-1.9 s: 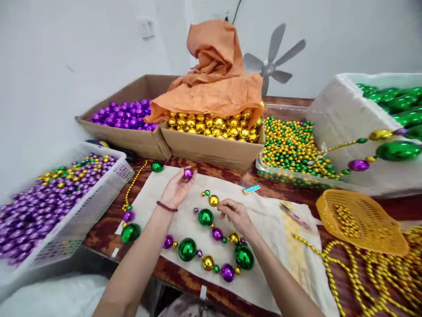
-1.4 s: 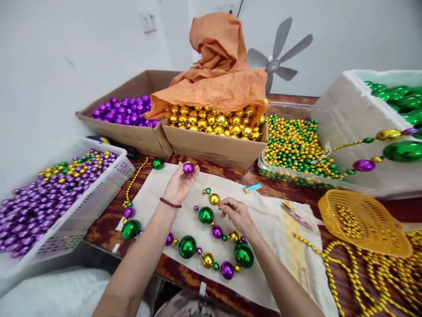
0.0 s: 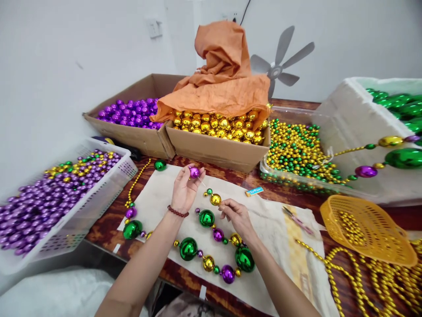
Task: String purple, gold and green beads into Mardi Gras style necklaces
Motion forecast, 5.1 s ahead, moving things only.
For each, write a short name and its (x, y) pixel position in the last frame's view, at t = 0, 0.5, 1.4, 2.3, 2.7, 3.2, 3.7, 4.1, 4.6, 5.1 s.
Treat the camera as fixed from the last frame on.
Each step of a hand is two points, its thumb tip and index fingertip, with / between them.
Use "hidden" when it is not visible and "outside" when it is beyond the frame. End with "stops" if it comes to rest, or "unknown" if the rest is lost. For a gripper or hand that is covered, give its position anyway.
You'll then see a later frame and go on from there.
long beading needle: (212, 197) (216, 187) (221, 188) (219, 187) (213, 192) (210, 193) (206, 189) (206, 190) (205, 187) (194, 171)
medium purple bead: (194, 173) (216, 181) (223, 183) (220, 183) (209, 186) (205, 187) (200, 183) (200, 185) (199, 182) (194, 176)
medium gold bead: (216, 200) (220, 195) (227, 198) (226, 197) (220, 200) (218, 200) (214, 196) (214, 197) (213, 194) (196, 192)
small gold bead: (205, 194) (205, 194) hidden hidden (194, 175) (192, 174) (186, 170) (185, 171) (192, 173) (193, 165)
small green bead: (210, 192) (217, 187) (223, 191) (222, 190) (214, 192) (211, 193) (206, 189) (207, 190) (205, 187) (194, 184)
left hand: (190, 166)/(192, 166) (211, 177)/(211, 171) (207, 195)/(211, 190) (207, 190)/(206, 190) (194, 173)/(195, 171) (191, 172)/(192, 171) (185, 168)/(188, 166) (185, 169)/(187, 168) (192, 172)/(192, 169) (194, 161)/(196, 161)
right hand: (220, 206)/(219, 208) (223, 201)/(223, 204) (228, 203)/(227, 205) (228, 204)/(227, 207) (224, 205)/(224, 208) (223, 205)/(222, 208) (219, 200)/(219, 204) (219, 201)/(219, 205) (218, 201)/(218, 203) (204, 185)/(206, 188)

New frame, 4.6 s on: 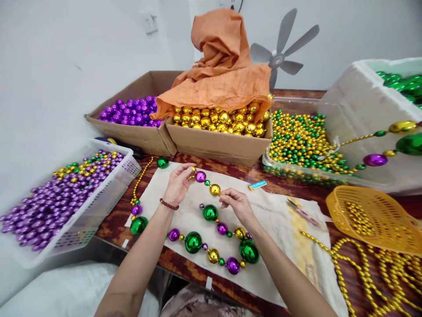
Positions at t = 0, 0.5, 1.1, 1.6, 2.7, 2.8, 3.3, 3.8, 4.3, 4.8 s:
long beading needle: (207, 182) (196, 167) (209, 161) (211, 153) (188, 149) (193, 150) (202, 147) (179, 170) (181, 176) (180, 186)
medium purple bead: (200, 177) (193, 172) (184, 192) (179, 210) (166, 206) (163, 205) (162, 203) stops
medium gold bead: (215, 189) (198, 188) (190, 200) (186, 211) (180, 213) stops
small gold bead: (194, 169) (194, 161) hidden hidden hidden hidden hidden (172, 195) stops
small green bead: (207, 182) (196, 180) hidden hidden (177, 206) stops
left hand: (194, 168)/(194, 165) (196, 157)/(197, 157) (205, 174)/(208, 175) (203, 186)/(204, 188) (180, 192)/(184, 192) (178, 193)/(182, 194) (177, 195)/(180, 197) (167, 156)/(157, 158) (161, 165)/(160, 155) (146, 151)/(154, 150)
right hand: (220, 196)/(221, 198) (206, 180)/(208, 183) (212, 146)/(213, 153) (198, 171)/(200, 172) (183, 173)/(186, 174) (185, 173)/(187, 171) (191, 167)/(192, 167) (181, 191)/(180, 192) (187, 191)/(187, 192) (188, 195)/(185, 197)

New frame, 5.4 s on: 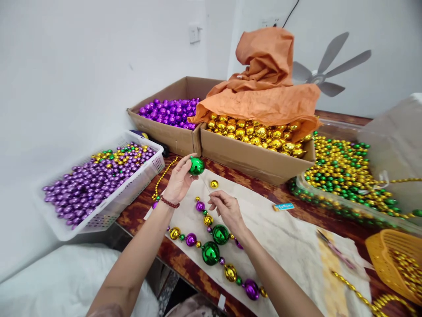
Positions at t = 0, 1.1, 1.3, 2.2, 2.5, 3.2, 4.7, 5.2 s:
long beading needle: (205, 185) (199, 164) (209, 165) (235, 174) (236, 172) (218, 184) (223, 171) (247, 179)
large green bead: (196, 166) (205, 175) (216, 179) (236, 189) (237, 189) (225, 192) (225, 190) (230, 198)
small purple bead: hidden hidden hidden hidden hidden (210, 171) (225, 179) hidden
left hand: (192, 161)/(195, 155) (201, 170)/(204, 165) (210, 173)/(214, 169) (240, 206)/(235, 207) (245, 203)/(244, 205) (209, 171)/(210, 169) (228, 173)/(229, 174) (243, 189)/(242, 194)
right hand: (212, 198)/(209, 198) (211, 193)/(208, 189) (219, 190)/(219, 191) (238, 201)/(239, 203) (238, 201)/(239, 203) (231, 205)/(230, 205) (227, 200)/(232, 198) (246, 176)/(245, 180)

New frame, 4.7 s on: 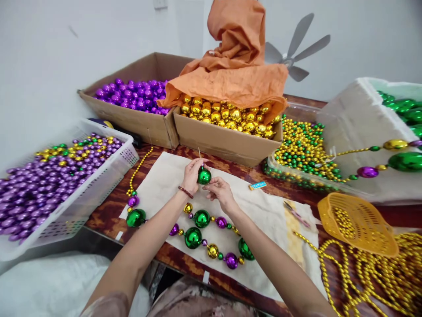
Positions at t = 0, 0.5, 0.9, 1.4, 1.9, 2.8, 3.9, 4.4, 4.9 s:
long beading needle: (200, 158) (224, 164) (240, 162) (249, 163) (246, 160) (185, 134) (183, 161) (180, 179) (180, 177)
large green bead: (204, 177) (209, 184) (206, 190) (202, 194) (208, 191) (189, 181) (172, 192) (175, 194) (175, 194)
small purple bead: (202, 166) hidden hidden hidden (217, 194) hidden hidden hidden hidden
medium gold bead: (194, 172) (194, 172) (194, 172) (194, 172) (194, 172) (194, 172) (194, 172) (194, 172) (186, 165)
left hand: (204, 160)/(206, 161) (220, 174)/(220, 179) (221, 183)/(218, 188) (217, 188)/(218, 191) (220, 184)/(221, 179) (186, 193)/(184, 194) (165, 197)/(166, 203) (191, 166)/(190, 169) (190, 166)/(187, 159)
right hand: (205, 187)/(211, 184) (222, 161)/(222, 165) (225, 170)/(226, 173) (240, 166)/(237, 172) (233, 170)/(230, 175) (176, 159)/(175, 162) (171, 183)/(171, 186) (176, 195)/(175, 195) (181, 197)/(180, 196)

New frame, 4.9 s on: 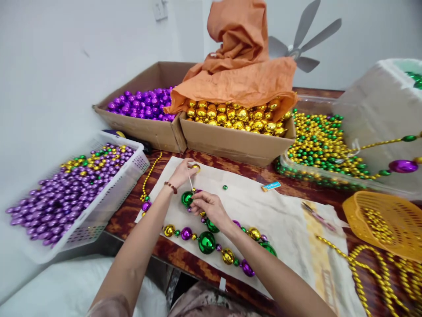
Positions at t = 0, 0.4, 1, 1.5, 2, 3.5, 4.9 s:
long beading needle: (191, 181) (180, 185) (179, 188) (175, 174) (193, 188) (172, 184) (230, 155)
medium gold bead: (196, 168) (167, 163) (166, 163) (182, 181) (192, 195) (182, 189) (170, 198)
small green bead: (225, 188) (225, 188) (225, 188) (225, 188) (227, 186) (165, 166) hidden
left hand: (200, 169)/(197, 162) (167, 162)/(169, 154) (165, 163)/(167, 155) (173, 175)/(181, 168) (226, 188)/(230, 186) (164, 166)/(166, 160) (177, 185)/(180, 187)
right hand: (192, 201)/(191, 200) (191, 202)/(189, 202) (189, 201)/(188, 201) (190, 195)/(188, 195) (195, 201)/(194, 205) (188, 198)/(187, 198) (228, 156)/(229, 164)

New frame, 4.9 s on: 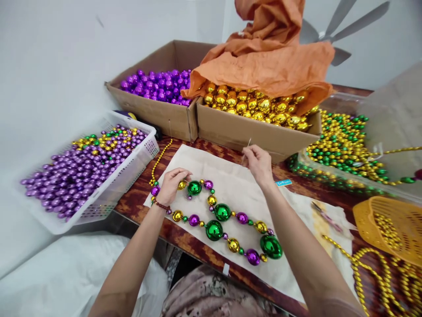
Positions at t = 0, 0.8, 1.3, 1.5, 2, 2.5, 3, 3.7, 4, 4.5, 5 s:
long beading needle: (248, 146) (250, 177) stops
large green bead: (194, 188) (194, 188) (199, 176) (206, 172) (250, 189) (213, 174) stops
medium gold bead: (182, 184) (185, 185) (196, 165) (211, 161) (240, 177) (199, 177) stops
small green bead: hidden hidden (201, 164) (216, 158) (234, 172) (209, 176) (191, 180) stops
pink thread snips: (327, 217) (327, 217) (327, 217) (327, 217) (327, 217) (327, 217) (327, 217) (327, 217) (327, 217) (293, 195) (261, 173)
left hand: (189, 172)/(191, 175) (188, 160)/(189, 162) (177, 137)/(174, 136) (175, 144)/(173, 146) (206, 169)/(203, 170) (198, 173)/(197, 171) (191, 177)/(191, 180) (188, 179)/(186, 179) stops
right hand: (243, 148)/(243, 156) (185, 171)/(184, 175) (204, 159)/(203, 163) (224, 151)/(222, 154) (226, 159)/(224, 164) (190, 163)/(189, 167) (189, 151)/(190, 153) (284, 184)/(276, 182) (262, 183)/(260, 184) unknown

